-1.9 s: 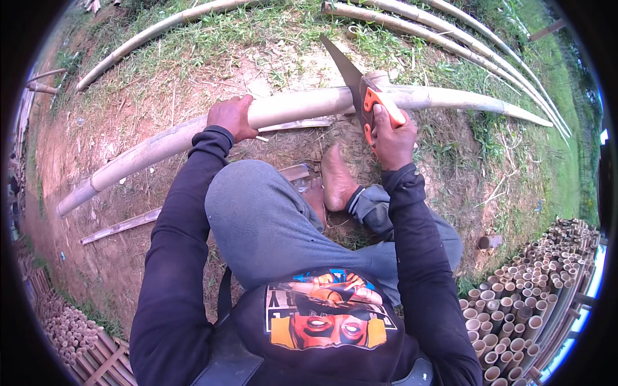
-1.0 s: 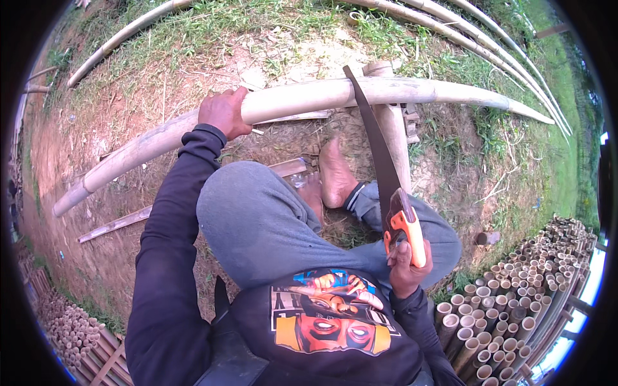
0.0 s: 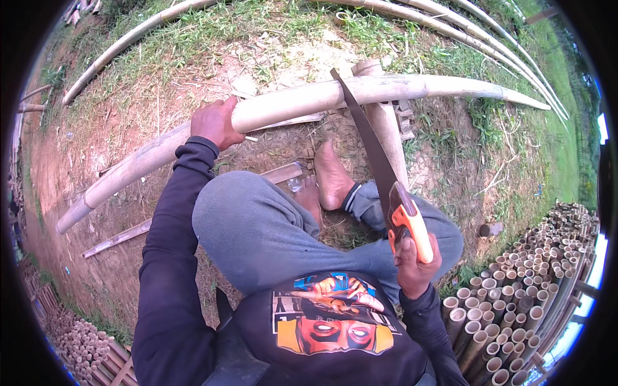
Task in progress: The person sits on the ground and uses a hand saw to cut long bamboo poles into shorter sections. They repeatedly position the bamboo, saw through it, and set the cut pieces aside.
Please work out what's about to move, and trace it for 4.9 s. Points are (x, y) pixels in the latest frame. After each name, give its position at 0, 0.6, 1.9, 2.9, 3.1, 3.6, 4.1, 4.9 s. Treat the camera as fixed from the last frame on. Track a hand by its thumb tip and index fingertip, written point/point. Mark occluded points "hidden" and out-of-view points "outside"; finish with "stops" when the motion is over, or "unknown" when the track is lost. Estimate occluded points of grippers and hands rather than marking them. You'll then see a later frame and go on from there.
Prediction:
hand saw with orange handle: (388, 183) (390, 187) (352, 86) (355, 106) (358, 109) (356, 95) (351, 87) (395, 175)
long bamboo pole: (335, 94) (334, 93) (331, 94) (331, 94) (331, 94) (332, 94) (331, 94) (354, 91)
right hand: (402, 226)/(405, 219) (404, 233)/(406, 227) (363, 111)/(366, 111) (370, 147)/(372, 147) (372, 147)/(373, 145) (369, 122)/(371, 123) (363, 105)/(363, 108) (409, 208)/(410, 205)

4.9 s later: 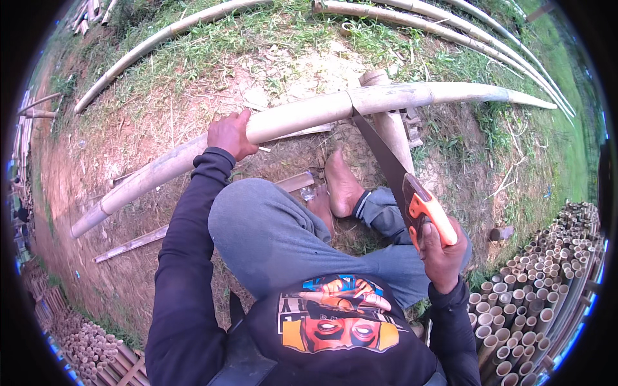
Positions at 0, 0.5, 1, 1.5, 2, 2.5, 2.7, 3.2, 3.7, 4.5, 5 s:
hand saw with orange handle: (403, 181) (401, 202) (401, 190) (393, 177) (387, 165) (384, 157) (386, 163) (391, 176) (449, 174) (465, 162) (465, 162)
long bamboo pole: (362, 101) (373, 100) (382, 98) (381, 98) (380, 98) (382, 99) (379, 97) (382, 98) (446, 85) stops
shorter bamboo section: hidden hidden hidden hidden hidden hidden hidden hidden (212, 141) (211, 191) (214, 181)
left hand: (252, 147)/(246, 118) (252, 147)/(245, 120) (250, 147)/(245, 116) (250, 148)/(245, 117) (251, 150)/(244, 119) (250, 149)/(244, 117) (250, 150)/(243, 119) (250, 149)/(244, 119) (245, 142)/(238, 112) (198, 176)/(169, 185) (185, 175)/(193, 177)
right hand: (417, 213)/(418, 210) (405, 236)/(408, 229) (393, 228)/(399, 219) (383, 221)/(390, 219) (378, 211)/(387, 205) (376, 203)/(385, 200) (379, 206)/(387, 203) (381, 218)/(389, 215) (430, 239)/(439, 233) (380, 155)/(369, 158) (383, 157)/(377, 157)

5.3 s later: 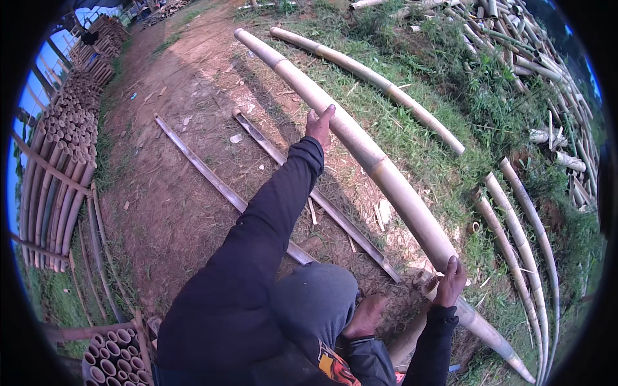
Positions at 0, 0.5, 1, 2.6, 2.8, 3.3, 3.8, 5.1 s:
long bamboo pole: (488, 334) (488, 334) (498, 341) (417, 273) (400, 253) (432, 286) stops
shorter bamboo section: (350, 133) (380, 106) stops
split bamboo measuring strip: (230, 195) (230, 195) (230, 195) (230, 195) (230, 195) (273, 230) (284, 184) (398, 222)
left hand: (329, 108)/(322, 115) (388, 245)/(389, 228) (420, 300)/(437, 278) (268, 118)/(270, 126) (288, 149)/(281, 151) (303, 260)/(304, 254) (368, 251)/(375, 248) (410, 257)/(421, 245)
right hand: (455, 260)/(450, 258) (375, 345)/(384, 340) (372, 344)/(375, 342) (377, 340)/(384, 339) (379, 343)/(387, 340) (357, 315)/(372, 302) (389, 283)/(404, 273) (424, 356)/(436, 353)

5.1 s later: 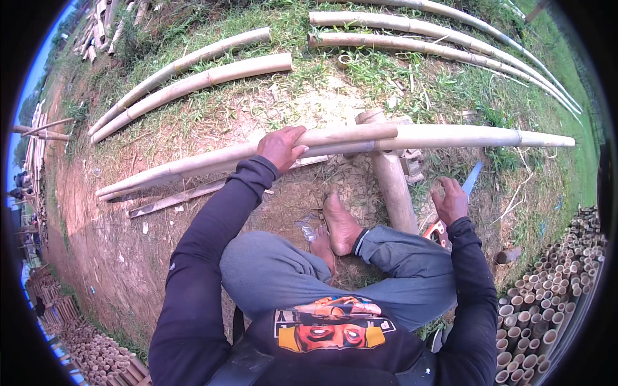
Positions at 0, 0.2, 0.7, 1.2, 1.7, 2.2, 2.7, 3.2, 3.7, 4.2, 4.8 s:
hand saw with orange handle: (467, 187) (467, 187) (491, 208) (483, 214) (503, 244) (538, 240) (431, 191) (425, 197) (421, 169) (419, 170) (411, 168)
split bamboo measuring strip: (237, 153) (246, 152) (256, 151) (256, 153) (250, 153) (247, 154) (249, 152) (247, 153) (247, 155) (224, 221) (193, 243)
left hand: (305, 150)/(302, 130) (303, 148)/(300, 129) (297, 148)/(295, 129) (297, 148)/(295, 129) (298, 146)/(297, 127) (298, 146)/(296, 126) (296, 146)/(294, 127) (296, 146)/(296, 127) (295, 146)/(296, 125) (257, 225)/(264, 197) (272, 163)/(270, 135)
right hand: (431, 195)/(439, 182) (445, 248)/(449, 243) (433, 246)/(433, 241) (428, 250)/(431, 246) (455, 262)/(459, 262) (486, 261)/(496, 252) (407, 227)/(423, 212) (410, 224)/(426, 207) (406, 209)/(420, 194) (406, 198)/(420, 184) (402, 203)/(418, 188)

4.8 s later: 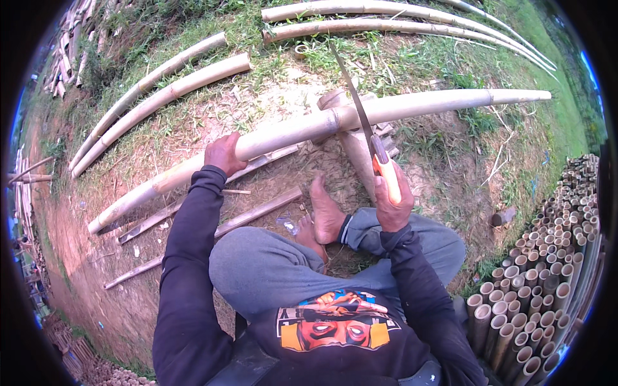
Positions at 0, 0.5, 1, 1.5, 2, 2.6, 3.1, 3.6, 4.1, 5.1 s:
hand saw with orange handle: (370, 135) (339, 142) (341, 149) (335, 132) (328, 120) (325, 115) (355, 172) (339, 141) (331, 124) (327, 118)
long bamboo pole: (307, 127) (280, 143) stops
left hand: (244, 163)/(238, 136) (225, 187)/(218, 164) (250, 177)/(237, 153) stops
right hand: (378, 179)/(391, 161) (351, 185)/(364, 164) (359, 198)/(370, 177) (354, 174)/(361, 158) (347, 161)/(354, 146) (342, 148)/(351, 133) (373, 215)/(379, 208) (358, 179)/(364, 173) (350, 160)/(354, 157) (347, 152)/(354, 148)

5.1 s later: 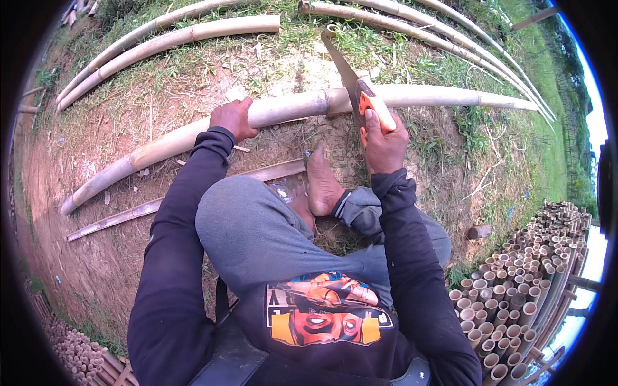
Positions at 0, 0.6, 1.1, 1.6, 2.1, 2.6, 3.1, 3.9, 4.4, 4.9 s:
hand saw with orange handle: (357, 92) (356, 90) (354, 86) (359, 97) (364, 121) (371, 156) (376, 174) (373, 134) (360, 100) (355, 90)
right hand: (368, 128)/(374, 126) (368, 124)/(372, 123) (367, 119)/(371, 121) (371, 142)/(374, 142) (376, 160)/(380, 158) (383, 197)/(385, 194) (385, 216)/(389, 212) (391, 174)/(396, 167) (380, 131)/(386, 129) (374, 117)/(379, 116)

